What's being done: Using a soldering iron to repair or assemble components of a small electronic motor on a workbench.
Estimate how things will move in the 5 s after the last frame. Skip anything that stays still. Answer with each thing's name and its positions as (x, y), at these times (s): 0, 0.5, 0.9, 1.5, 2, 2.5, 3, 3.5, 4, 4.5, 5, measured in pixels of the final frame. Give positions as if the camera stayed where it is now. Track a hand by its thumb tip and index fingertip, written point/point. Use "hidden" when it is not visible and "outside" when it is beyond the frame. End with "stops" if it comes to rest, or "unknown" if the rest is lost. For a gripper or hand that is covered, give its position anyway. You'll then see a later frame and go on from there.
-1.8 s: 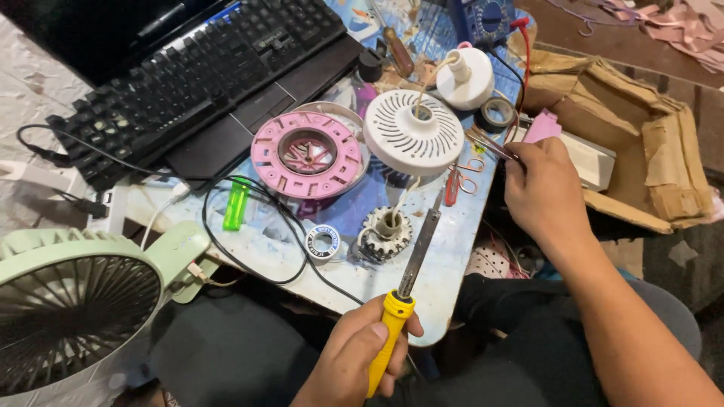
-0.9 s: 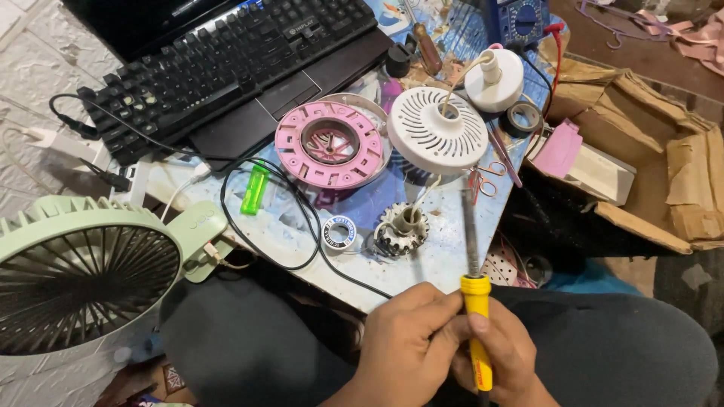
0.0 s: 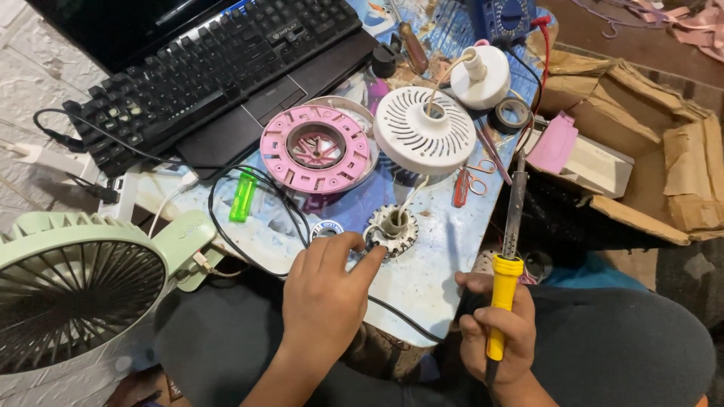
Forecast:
yellow-handled soldering iron: (508, 262) (405, 233) (341, 234) (322, 233) (331, 225) (328, 223) stops
small metal scissors: (471, 173) (471, 173) (472, 176) (476, 200) (482, 234) (489, 239) (435, 275) (418, 291) (413, 288) stops
left hand: (346, 262)/(379, 250) (435, 316)/(428, 285) (356, 301)/(369, 267) (368, 267)/(348, 268) (374, 256)/(345, 259) (374, 254)/(352, 258) (383, 255)/(347, 251) stops
right hand: (470, 317)/(479, 315) (423, 310)/(409, 261) (485, 196)/(481, 170) (476, 224)/(480, 212) (482, 233)/(488, 230) (486, 250)/(487, 230) (436, 300)/(426, 270) (424, 311)/(403, 301) (415, 307)/(404, 305) stops

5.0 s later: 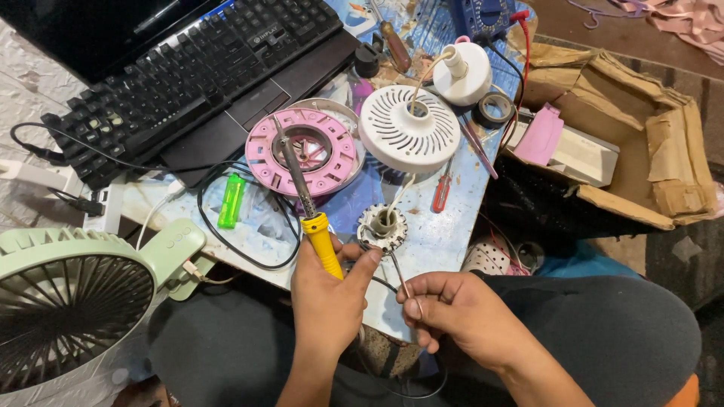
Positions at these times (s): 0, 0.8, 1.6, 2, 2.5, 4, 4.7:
yellow-handled soldering iron: (313, 222) (313, 222) (313, 221) (313, 221) (318, 221) (305, 231) (515, 270)
small metal scissors: (404, 285) (403, 284) (404, 284) (400, 297) (398, 290) (422, 258) (429, 264)
left hand: (375, 252)/(341, 252) (373, 250)/(339, 251) (373, 250)/(341, 251) (373, 250)/(341, 248) (375, 252)/(345, 251) (323, 253)/(336, 268) (341, 280)/(369, 262)
right hand: (406, 305)/(399, 304) (411, 295)/(396, 302) (407, 301)/(399, 303) (406, 313)/(396, 317) (401, 309)/(394, 310) (451, 292)/(439, 273) (481, 299)/(491, 298)

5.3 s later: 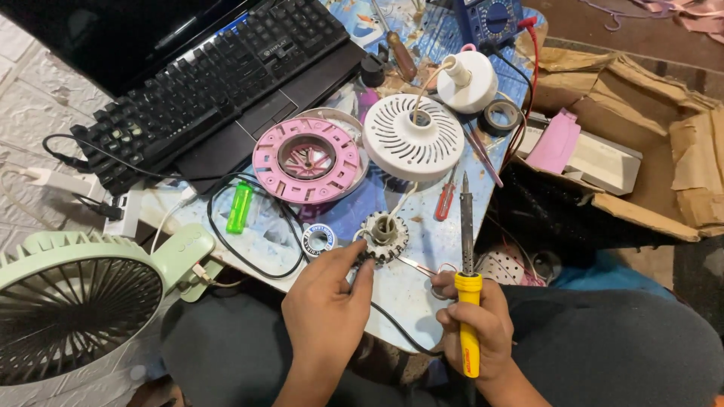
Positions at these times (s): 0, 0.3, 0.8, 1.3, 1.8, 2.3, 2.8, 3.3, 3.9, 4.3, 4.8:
yellow-handled soldering iron: (468, 279) (466, 277) (472, 291) (480, 319) (468, 327) (466, 327) (461, 328) stops
left hand: (369, 265)/(364, 244) (368, 262)/(371, 250) (385, 253)/(387, 249) stops
right hand: (441, 309)/(448, 308) (442, 308)/(448, 306) (459, 350)/(458, 320) (498, 359)/(477, 332) (495, 354)/(484, 333) (481, 360)/(483, 341) (469, 359)/(470, 345) (466, 357)/(466, 347) stops

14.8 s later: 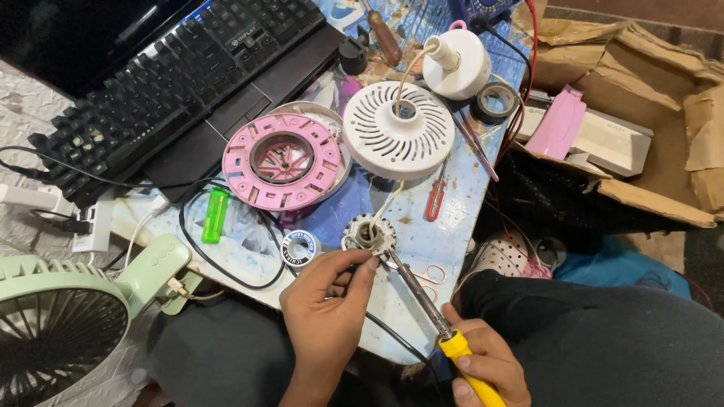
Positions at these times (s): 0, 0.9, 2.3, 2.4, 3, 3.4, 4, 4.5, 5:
left hand: (370, 262)/(371, 260) (330, 269)/(345, 246) (358, 258)/(358, 247) stops
right hand: (458, 373)/(459, 363) (459, 371)/(459, 364) (454, 375)/(452, 371) stops

